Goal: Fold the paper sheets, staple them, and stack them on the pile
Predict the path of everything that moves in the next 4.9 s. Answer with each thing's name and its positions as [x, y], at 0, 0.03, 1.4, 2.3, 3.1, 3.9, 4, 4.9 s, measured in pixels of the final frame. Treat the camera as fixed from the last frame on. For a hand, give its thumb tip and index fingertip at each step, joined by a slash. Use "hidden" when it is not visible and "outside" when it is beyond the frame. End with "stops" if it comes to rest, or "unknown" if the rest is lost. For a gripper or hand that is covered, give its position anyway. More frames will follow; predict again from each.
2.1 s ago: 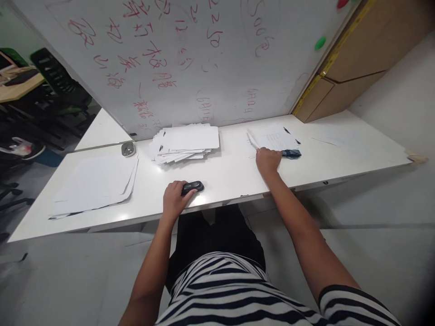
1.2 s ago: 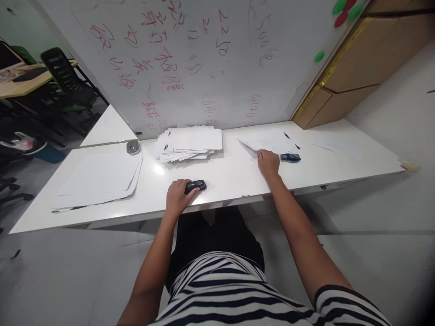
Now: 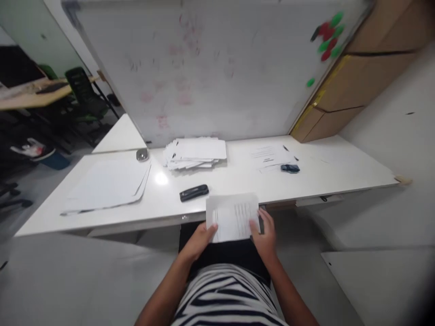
paper sheets with printed form: [232, 217] [233, 219] [217, 196] [226, 217] [238, 213] [233, 206] [234, 206] [224, 211]
left hand: [218, 222]/[223, 221] [217, 222]/[223, 222] [205, 203]/[207, 199] [205, 224]/[208, 227] [201, 197]/[197, 185] [201, 194]/[196, 189] [201, 194]/[196, 189] [200, 189]/[198, 183]
right hand: [251, 221]/[256, 210] [254, 219]/[259, 208] [230, 202]/[240, 188] [243, 224]/[237, 220] [252, 215]/[253, 213] [247, 210]/[249, 207] [247, 209]/[249, 206] [241, 213]/[240, 209]

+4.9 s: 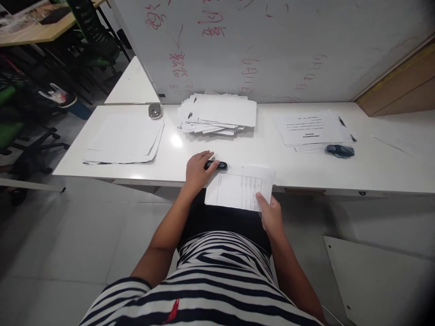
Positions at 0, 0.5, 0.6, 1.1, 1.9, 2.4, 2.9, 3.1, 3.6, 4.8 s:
paper sheets with printed form: [239, 187] [238, 190] [239, 188] [244, 191] [245, 114] [225, 112] stops
paper sheets with bold title: [309, 129] [309, 129] [309, 129] [309, 129] [309, 129] [309, 129] [309, 123] [306, 124] [304, 125] [295, 129]
left hand: [216, 161]/[214, 153] [219, 163]/[221, 165] [219, 165]/[221, 165] [216, 161]/[218, 163] [217, 163]/[216, 165] [216, 163]/[216, 166] [216, 163]/[217, 165] [216, 163]/[217, 165] [216, 163]/[217, 165] [210, 159]/[211, 160]
right hand: [259, 193]/[258, 188] [256, 195]/[254, 191] [255, 195]/[253, 191] [266, 193]/[265, 189] [266, 124]/[267, 119] [277, 120]/[288, 112] [286, 136]/[289, 132] [291, 136]/[290, 132] [304, 137]/[302, 131] [306, 146]/[299, 150]

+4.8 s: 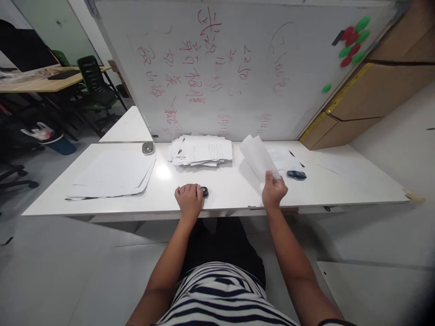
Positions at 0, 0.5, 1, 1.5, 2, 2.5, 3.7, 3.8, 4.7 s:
black stapler: [197, 192] [185, 190] [185, 190] [185, 190] [185, 190] [185, 190] [189, 189] stops
paper sheets with bold title: [259, 161] [223, 208] [223, 218] [237, 215] [228, 183] [227, 194] [225, 206] [222, 206] [215, 205]
left hand: [198, 187]/[198, 187] [188, 211]/[188, 206] [203, 219]/[206, 223] [207, 214]/[211, 216] [203, 194]/[205, 192] [200, 196]/[204, 196] [195, 190]/[189, 185] [194, 190]/[189, 186] [196, 186]/[194, 189]
right hand: [269, 173]/[266, 176] [231, 228]/[221, 221] [227, 236]/[230, 225] [254, 218]/[256, 212] [243, 195]/[244, 185] [247, 195]/[245, 188] [244, 209]/[243, 207] [242, 209]/[240, 207] [234, 209]/[230, 206]

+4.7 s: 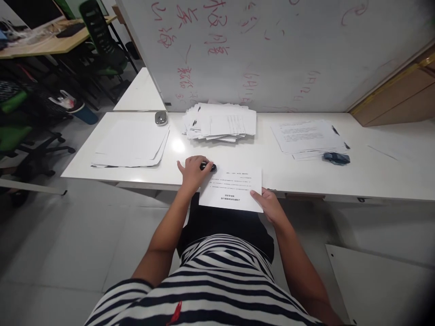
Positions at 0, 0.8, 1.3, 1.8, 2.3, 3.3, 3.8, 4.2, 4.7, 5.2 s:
paper sheets with bold title: [232, 186] [267, 186] [259, 130] [214, 90] [221, 120] [224, 118] stops
paper sheets with scattered text blocks: [304, 137] [304, 137] [304, 137] [304, 137] [304, 137] [304, 127] [304, 129] [306, 131] [311, 124] [307, 131]
left hand: [211, 163]/[208, 165] [209, 163]/[205, 169] [205, 165]/[204, 170] stops
right hand: [251, 190]/[246, 186] [292, 191]/[288, 187] [263, 130]/[261, 129] [244, 79]/[247, 93] [237, 119]/[246, 112] [288, 139]/[295, 133] [291, 140]/[293, 136] [305, 146]/[314, 131] [311, 136]/[308, 138] [285, 144]/[296, 136]

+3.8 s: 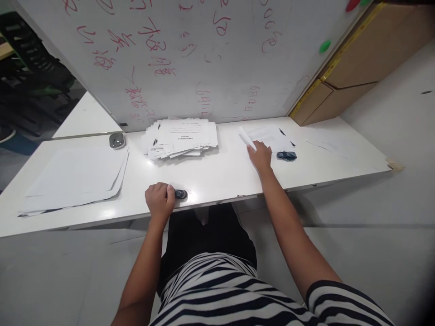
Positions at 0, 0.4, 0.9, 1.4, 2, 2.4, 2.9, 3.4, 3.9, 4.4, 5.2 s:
black stapler: [174, 194] [174, 194] [174, 194] [174, 194] [175, 193] [168, 190] [163, 194] [163, 194] [163, 194] [166, 194] [168, 191]
paper sheets with scattered text blocks: [256, 138] [258, 139] [260, 134] [259, 139] [256, 137] [245, 151] [218, 188] [225, 188] [209, 192] [220, 194] [208, 206]
left hand: [169, 187]/[171, 194] [170, 187]/[171, 193] [169, 187]/[171, 194] [169, 187]/[172, 194] [170, 186]/[172, 193] [170, 185]/[166, 181] [195, 196]/[200, 187] [194, 199]/[196, 192] [188, 197]/[187, 190] [173, 194]/[167, 181] [169, 192]/[165, 187]
right hand: [250, 147]/[251, 143] [262, 151]/[266, 137] [264, 142]/[263, 144] [247, 151]/[255, 142] [252, 145]/[253, 142] unknown

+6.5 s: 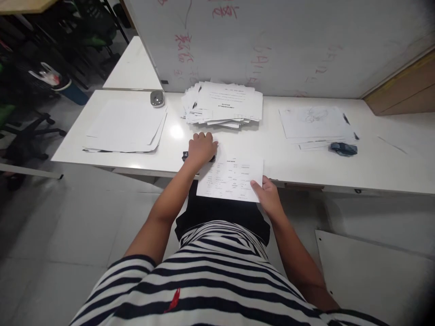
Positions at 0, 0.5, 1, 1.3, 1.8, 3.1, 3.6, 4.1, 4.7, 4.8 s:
paper sheets with scattered text blocks: [231, 177] [232, 179] [253, 177] [249, 132] [226, 101] stops
paper sheets with drawing and dense text: [313, 121] [313, 121] [313, 121] [313, 121] [313, 121] [303, 123] [309, 112] [282, 133] [264, 157] [268, 155]
left hand: [220, 142]/[213, 144] [199, 143]/[202, 139] [200, 151]/[197, 156] [200, 151]/[197, 157] [198, 152]/[196, 157] [198, 150]/[195, 156] [198, 150]/[195, 156] [211, 161]/[209, 146] [221, 167]/[219, 173] [224, 169]/[224, 169]
right hand: [252, 182]/[250, 177] [254, 181]/[251, 176] [280, 179]/[280, 174] [273, 140]/[274, 137] [262, 114]/[273, 95] [308, 139]/[319, 124] [315, 128]/[309, 128] [304, 165]/[291, 151] [285, 178]/[286, 168] [283, 175]/[285, 166]

